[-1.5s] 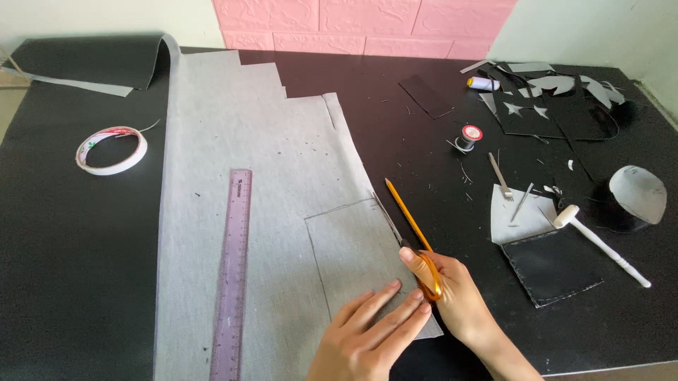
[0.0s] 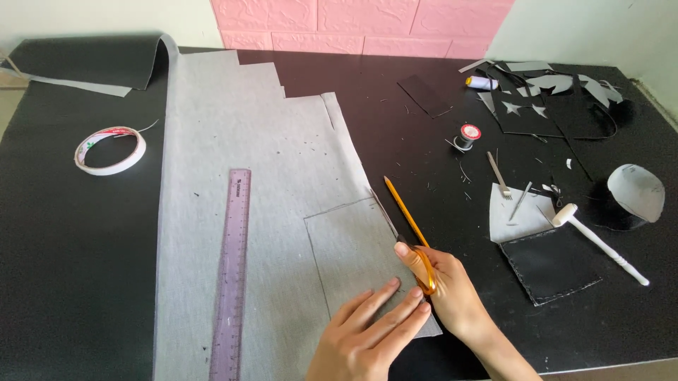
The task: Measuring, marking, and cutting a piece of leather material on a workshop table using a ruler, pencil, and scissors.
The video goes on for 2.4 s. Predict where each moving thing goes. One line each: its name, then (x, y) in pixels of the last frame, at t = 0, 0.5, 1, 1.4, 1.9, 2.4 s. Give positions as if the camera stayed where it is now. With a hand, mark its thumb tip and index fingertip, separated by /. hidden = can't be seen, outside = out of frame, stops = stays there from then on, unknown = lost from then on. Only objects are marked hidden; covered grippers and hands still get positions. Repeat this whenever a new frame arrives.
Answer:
orange-handled scissors: (404, 242) (403, 237) (403, 238) (421, 271) (471, 291) (485, 304)
left hand: (408, 322)/(426, 308) (409, 322)/(426, 309) (405, 328)/(425, 308) (424, 342)/(427, 304) (435, 353)/(417, 312) (358, 375)/(349, 347)
right hand: (397, 245)/(430, 278) (397, 239)/(432, 272) (396, 241)/(431, 272) (420, 264)/(438, 311) (461, 301)/(472, 331) (478, 317)/(477, 339)

